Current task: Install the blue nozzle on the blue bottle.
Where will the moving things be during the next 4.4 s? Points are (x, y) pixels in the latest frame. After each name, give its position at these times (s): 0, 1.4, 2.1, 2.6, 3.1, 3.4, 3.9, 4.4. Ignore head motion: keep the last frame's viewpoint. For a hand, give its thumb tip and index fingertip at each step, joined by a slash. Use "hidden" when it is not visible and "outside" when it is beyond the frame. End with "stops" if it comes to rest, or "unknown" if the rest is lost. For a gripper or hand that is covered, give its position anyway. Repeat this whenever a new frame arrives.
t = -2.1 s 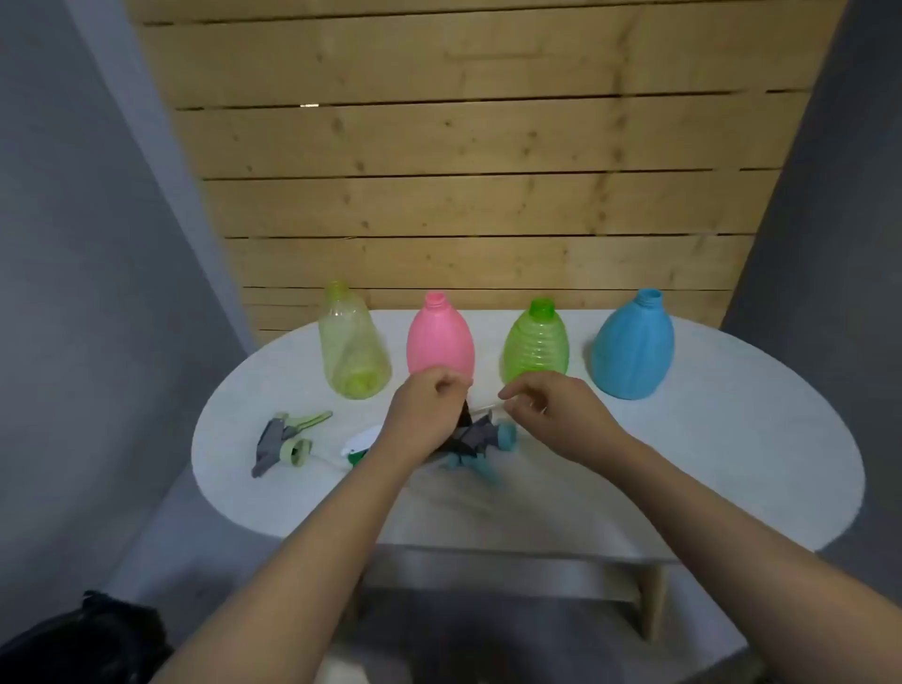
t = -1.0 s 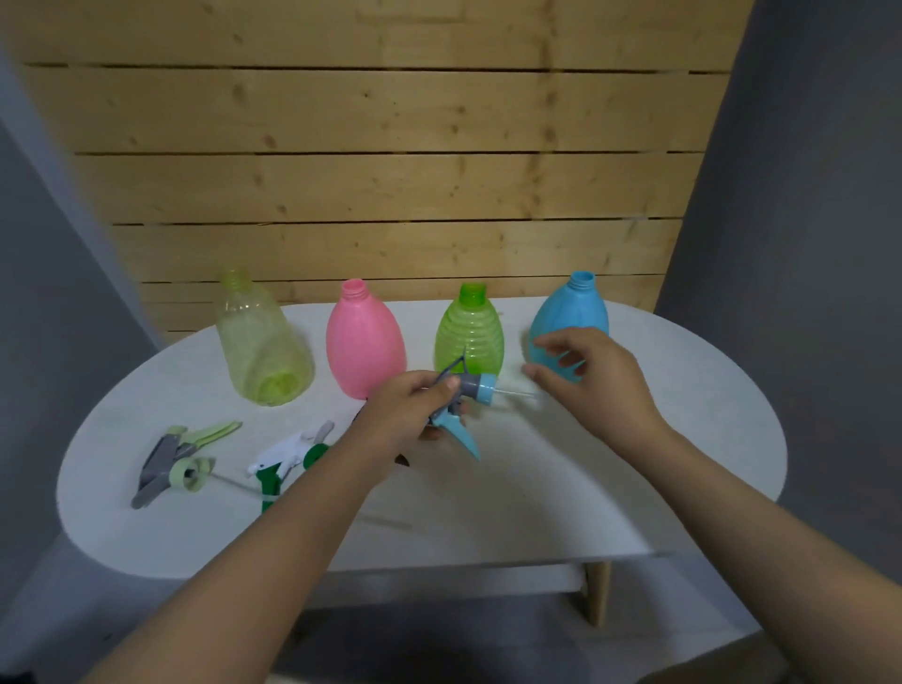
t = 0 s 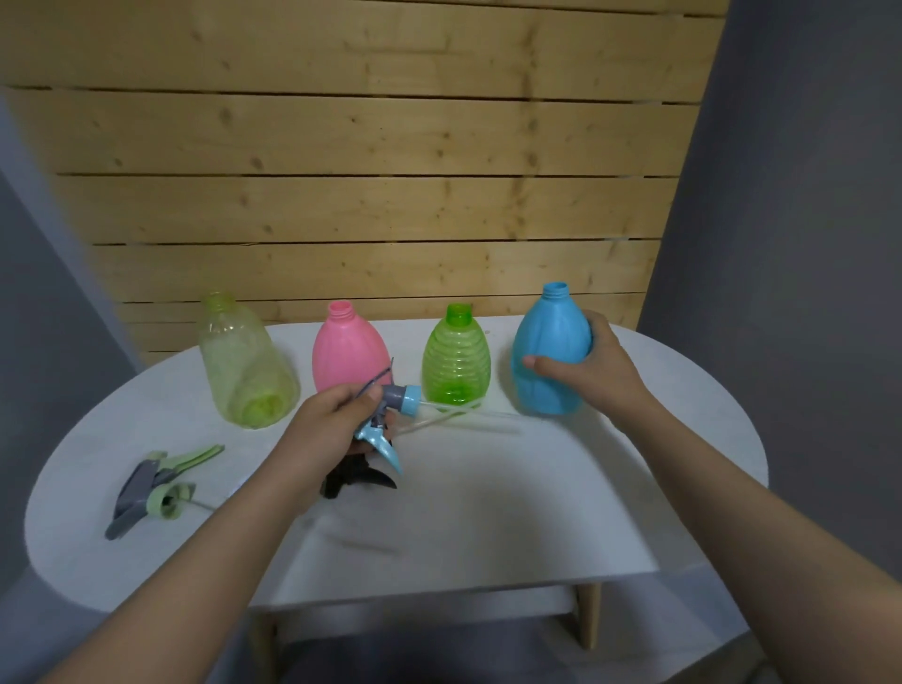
blue and gray spray nozzle: (378, 412) (352, 406) (385, 444) (378, 458) (345, 451) (360, 437) (344, 434) (346, 434)
blue plastic bottle: (551, 353) (522, 425) (502, 476) (495, 473) (464, 409) (479, 428) (459, 428) (464, 432)
left hand: (378, 384)/(391, 404) (351, 374)/(367, 383) (432, 456)/(425, 438) (426, 457)/(425, 448) (392, 422)/(389, 416) (411, 455)/(401, 424) (389, 444)/(385, 414) (393, 443)/(390, 412)
right hand: (524, 359)/(565, 313) (511, 460)/(503, 358) (481, 488)/(449, 411) (477, 484)/(456, 402) (517, 415)/(501, 359) (519, 377)/(496, 408) (508, 433)/(491, 385) (520, 385)/(488, 377)

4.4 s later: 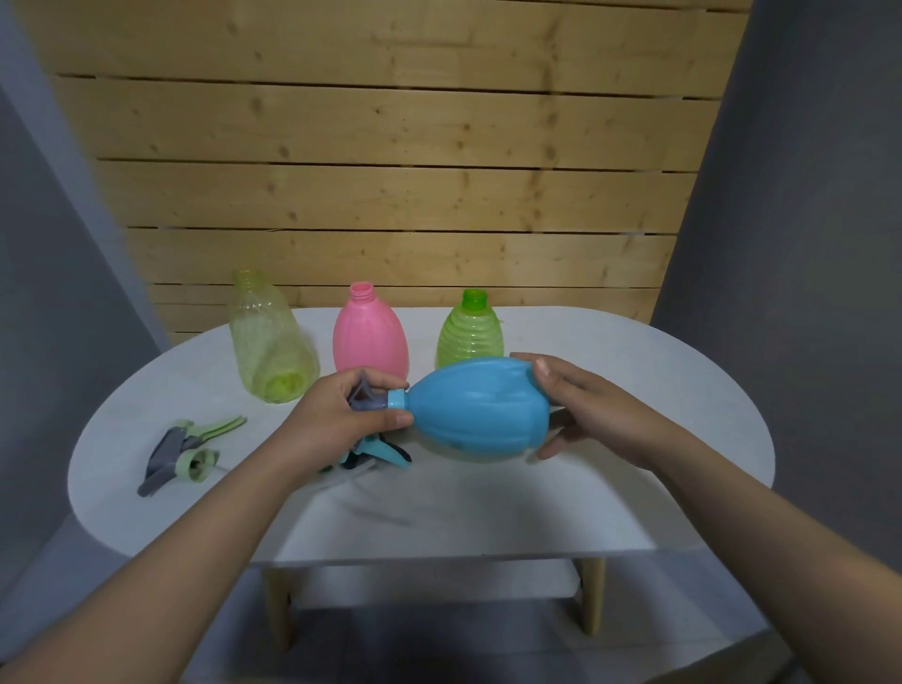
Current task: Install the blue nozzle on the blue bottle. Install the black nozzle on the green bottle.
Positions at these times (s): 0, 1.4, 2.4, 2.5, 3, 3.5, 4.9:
blue and gray spray nozzle: (365, 406) (372, 401) (433, 384) (446, 370) (578, 264) (569, 265) (571, 264)
blue plastic bottle: (478, 405) (487, 389) (530, 427) (539, 420) (579, 359) (564, 347) (568, 339)
green ribbed bottle: (471, 336) (471, 336) (471, 336) (471, 336) (471, 336) (471, 336) (493, 404)
left hand: (408, 417)/(406, 387) (416, 408)/(408, 386) (477, 411)/(468, 375) (479, 387)/(470, 355) (475, 356)/(467, 340) (475, 355)/(462, 330) (491, 404)/(484, 361)
right hand: (532, 364)/(502, 358) (534, 368)/(510, 362) (498, 462)/(495, 376) (514, 446)/(511, 372) (561, 345)/(591, 310) (559, 342)/(587, 304) (511, 428)/(496, 367)

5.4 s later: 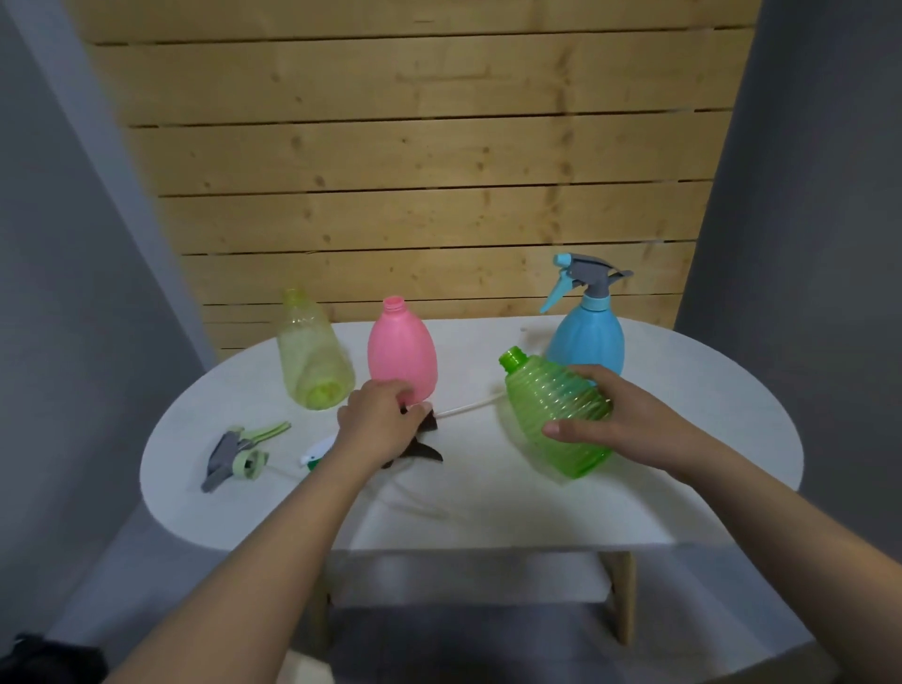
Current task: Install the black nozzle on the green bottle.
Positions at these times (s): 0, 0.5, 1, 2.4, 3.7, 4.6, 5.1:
black spray nozzle: (416, 437) (428, 439) (432, 408) (360, 400) (426, 432) (406, 427) (400, 422)
green ribbed bottle: (557, 413) (548, 420) (566, 412) (566, 405) (541, 451) (517, 427) (509, 422)
left hand: (426, 401)/(412, 392) (450, 429)/(422, 404) (447, 387)/(443, 380) (376, 376)/(384, 368) (465, 434)/(470, 406) (444, 423)/(441, 402) (438, 418)/(436, 397)
right hand: (543, 423)/(556, 366) (533, 431)/(548, 370) (555, 429)/(565, 363) (562, 446)/(562, 360) (543, 420)/(521, 426) (544, 379)/(521, 395) (550, 379)/(526, 413)

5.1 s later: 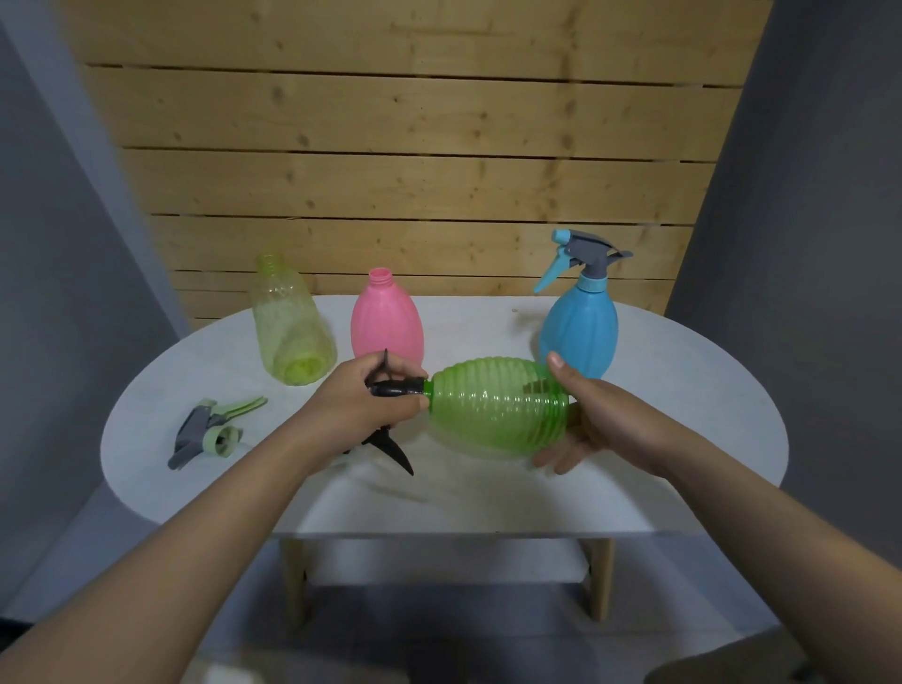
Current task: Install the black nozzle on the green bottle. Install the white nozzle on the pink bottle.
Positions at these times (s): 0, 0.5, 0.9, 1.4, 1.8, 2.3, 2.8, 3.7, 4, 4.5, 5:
black spray nozzle: (383, 402) (378, 402) (376, 398) (393, 387) (436, 279) (471, 255) stops
green ribbed bottle: (499, 405) (493, 397) (494, 393) (507, 403) (499, 367) (476, 338) stops
white and green spray nozzle: (329, 426) (329, 426) (329, 426) (329, 426) (329, 426) (329, 426) (329, 426) (303, 418) (292, 366) (209, 360) (203, 358)
left hand: (424, 398)/(422, 376) (419, 396)/(417, 377) (417, 392)/(413, 382) (438, 400)/(434, 371) (412, 329)/(405, 308) (395, 350)/(397, 346) (376, 368)/(386, 366) (372, 431)/(352, 405) (383, 383)/(359, 331) (313, 368)/(288, 334) (314, 372)/(289, 341)
right hand: (544, 361)/(516, 396) (537, 362)/(516, 380) (523, 380)/(516, 368) (507, 429)/(507, 352) (482, 380)/(500, 329) (462, 346)/(494, 308) (482, 364)/(520, 337) (384, 462)/(393, 473) (411, 412)/(406, 419) (368, 339)/(410, 324) (357, 338)/(433, 291)

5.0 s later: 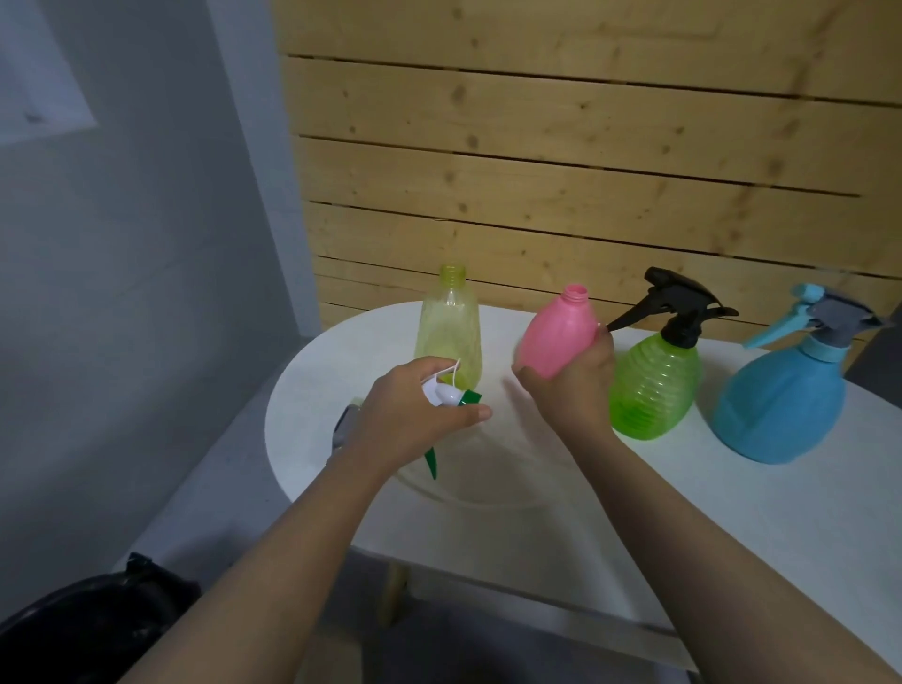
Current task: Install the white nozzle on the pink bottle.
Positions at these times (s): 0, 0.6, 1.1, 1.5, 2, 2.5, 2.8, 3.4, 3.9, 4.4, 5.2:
white and green spray nozzle: (441, 396) (432, 399) (449, 415) (458, 406) (503, 403) (550, 428) (598, 450) (584, 479) (534, 448) stops
pink plastic bottle: (555, 338) (540, 336) (578, 396) (747, 469) (784, 500) (743, 522) (736, 539) (728, 555) (665, 457) (660, 449) (655, 445)
left hand: (488, 402)/(454, 359) (482, 410)/(449, 374) (494, 427)/(468, 379) (502, 403)/(475, 359) (536, 388)/(514, 353) (598, 437)/(561, 374) (629, 471)/(622, 438) (622, 502)/(621, 482) (575, 443)/(572, 430) (571, 436)/(569, 425) (575, 448)/(566, 429)
right hand: (516, 364)/(603, 324) (508, 353)/(579, 313) (557, 418)/(589, 347) (732, 501)/(716, 390) (770, 546)/(760, 431) (749, 563)/(698, 437) (739, 561)/(666, 441) (723, 542)/(650, 462) (729, 436)/(680, 419) (724, 446)/(680, 409) (750, 419)/(669, 438)

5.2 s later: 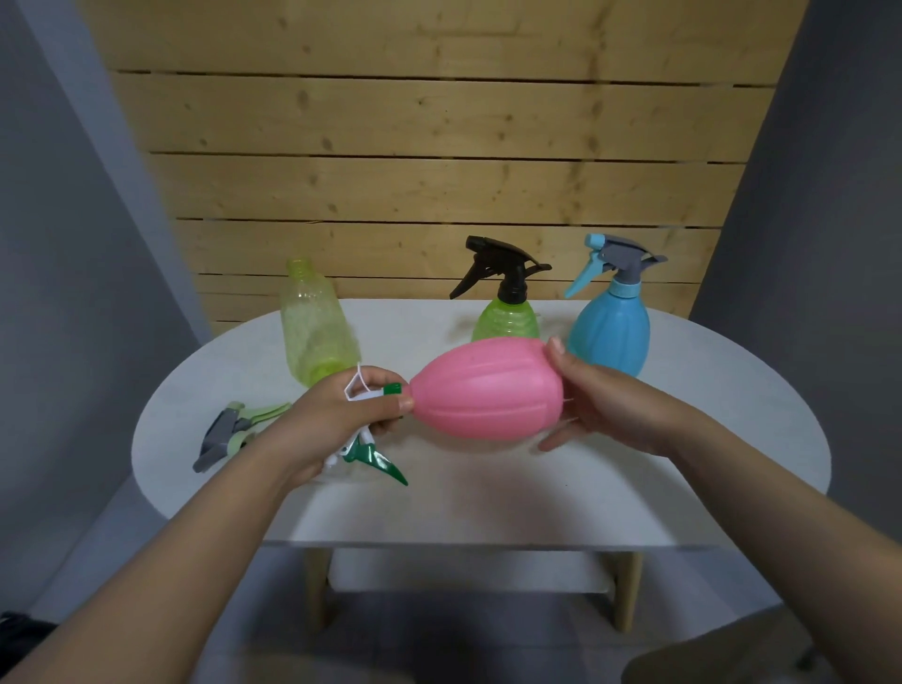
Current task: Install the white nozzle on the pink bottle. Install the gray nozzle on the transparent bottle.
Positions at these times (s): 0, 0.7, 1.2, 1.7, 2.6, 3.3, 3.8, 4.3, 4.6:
white and green spray nozzle: (361, 408) (355, 406) (354, 403) (354, 404) (342, 397) (363, 312) (383, 256) stops
pink plastic bottle: (486, 388) (480, 381) (478, 389) (473, 389) (467, 393) (461, 397) (407, 353) (406, 343) (402, 338)
left hand: (415, 402)/(409, 388) (414, 402)/(405, 387) (411, 407)/(401, 390) (404, 411)/(396, 378) (390, 407)/(387, 385) (364, 342)/(342, 315) (372, 330)/(382, 308) (360, 340)/(373, 325) (295, 376)/(308, 377)
right hand: (544, 348)/(505, 381) (527, 388)/(511, 341) (532, 373)/(507, 342) (533, 348)/(505, 344) (507, 372)/(490, 382) (444, 407)/(448, 355) (396, 363)/(417, 310) (410, 370)/(449, 327) (372, 380)/(378, 369)

